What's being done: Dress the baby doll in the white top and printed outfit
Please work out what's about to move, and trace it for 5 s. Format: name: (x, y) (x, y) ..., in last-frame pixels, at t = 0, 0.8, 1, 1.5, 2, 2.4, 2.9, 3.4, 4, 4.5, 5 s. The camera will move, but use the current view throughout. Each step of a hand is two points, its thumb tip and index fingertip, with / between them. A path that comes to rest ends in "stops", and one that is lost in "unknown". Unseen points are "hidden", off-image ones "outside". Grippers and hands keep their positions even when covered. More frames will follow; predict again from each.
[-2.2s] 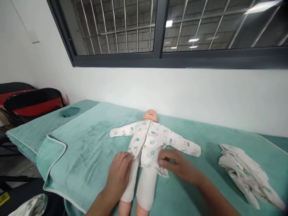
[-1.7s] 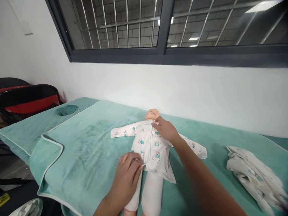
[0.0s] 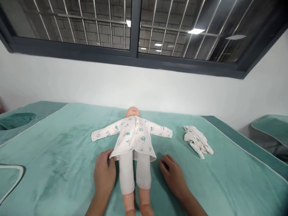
white long-sleeved baby top: (134, 136) (148, 157) stops
printed baby pants: (197, 140) (183, 149) (156, 153) (135, 159) (133, 198) (155, 211) (153, 198) (145, 187) outside outside (145, 191)
left hand: (112, 155)/(114, 152) (119, 161)/(124, 156) (132, 163)/(132, 151) (115, 156)/(124, 148) (98, 153)/(95, 149) (152, 156)/(148, 155) (157, 180)/(148, 175) (150, 180)/(151, 161) outside/(148, 201) outside/(159, 206) (147, 164)/(146, 165)
right hand: (160, 160)/(160, 167) (187, 147)/(182, 146) (164, 150)/(158, 148) (152, 170)/(152, 154) (208, 208)/(187, 190) (155, 119)/(155, 133) (159, 131)/(146, 135) (157, 137)/(142, 136) outside (161, 215)/(151, 194) (157, 171)/(153, 161)

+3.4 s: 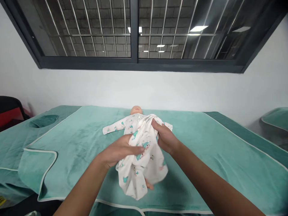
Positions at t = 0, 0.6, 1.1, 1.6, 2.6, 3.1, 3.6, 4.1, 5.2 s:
printed baby pants: (143, 154) (143, 192) (145, 190) (147, 166) (141, 154) (141, 153) (138, 152) (137, 153) (131, 184)
left hand: (144, 145)/(147, 138) (143, 176)/(147, 169) (149, 182)/(154, 171) (146, 144)/(146, 146) (138, 136)/(135, 136) (138, 139)/(139, 137) (136, 145)/(138, 141) (134, 141)/(136, 139) (125, 189)/(125, 179)
right hand: (151, 122)/(141, 123) (156, 197)/(144, 190) (157, 180)/(151, 169) (155, 152)/(153, 147) (153, 142)/(149, 135) (140, 129)/(141, 130) (139, 134)/(134, 135) (136, 137)/(131, 138) (130, 167)/(134, 165)

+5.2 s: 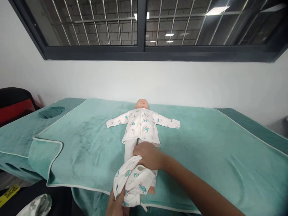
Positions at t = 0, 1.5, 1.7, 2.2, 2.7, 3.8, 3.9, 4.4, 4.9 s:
white long-sleeved baby top: (142, 124) (142, 124) (141, 119) (141, 117) (142, 123) (142, 120) stops
printed baby pants: (134, 180) (135, 155) (135, 158) (135, 158) (135, 158) (137, 164) (137, 164) (138, 152) (139, 145)
left hand: (128, 184)/(128, 174) (124, 133)/(126, 132) (136, 135)/(136, 128) (139, 133)/(138, 127) (110, 125)/(109, 126) (124, 154)/(125, 149) (125, 154)/(123, 151) (128, 127)/(123, 130) (131, 120)/(127, 123)
right hand: (134, 162)/(138, 161) (145, 137)/(143, 132) (144, 135)/(145, 128) (147, 127)/(147, 129) (180, 132)/(180, 133) (150, 150)/(155, 151) (150, 152)/(154, 153) (154, 131)/(153, 132) (152, 119)/(154, 123)

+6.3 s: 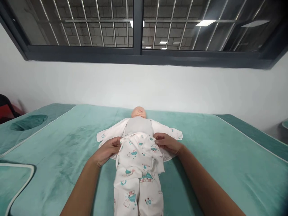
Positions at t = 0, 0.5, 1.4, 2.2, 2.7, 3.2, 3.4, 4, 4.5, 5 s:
baby doll: (138, 151) (138, 151) (139, 145) stops
printed baby pants: (139, 173) (138, 174) (140, 164) (143, 165) (142, 165) (141, 163) (142, 162) (142, 160) stops
right hand: (156, 142)/(155, 142) (157, 155)/(156, 158) (153, 134)/(146, 136) (153, 133)/(148, 136) (156, 134)/(152, 126) (153, 130)/(152, 130) (152, 128)/(152, 129) (144, 118)/(147, 121) (150, 125)/(152, 127) (151, 135)/(149, 135)

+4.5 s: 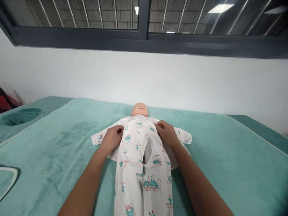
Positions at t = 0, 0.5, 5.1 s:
baby doll: (141, 149) (141, 149) (143, 143)
left hand: (124, 133)/(126, 134) (127, 139)/(132, 137) unknown
right hand: (155, 125)/(157, 129) (156, 138)/(153, 138) (155, 135)/(151, 128)

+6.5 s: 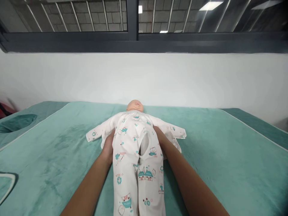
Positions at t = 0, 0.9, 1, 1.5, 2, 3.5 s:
printed baby pants: (138, 161) (137, 162) (138, 162) (136, 161) (136, 162) (128, 180)
left hand: (123, 132)/(124, 132) (122, 130)/(122, 128) (121, 130)/(122, 127) (119, 125)/(118, 127) (116, 127)/(114, 132) outside
right hand: (144, 132)/(145, 135) (149, 127)/(148, 132) (151, 125)/(150, 131) (136, 115)/(137, 116) (129, 114)/(132, 115) outside

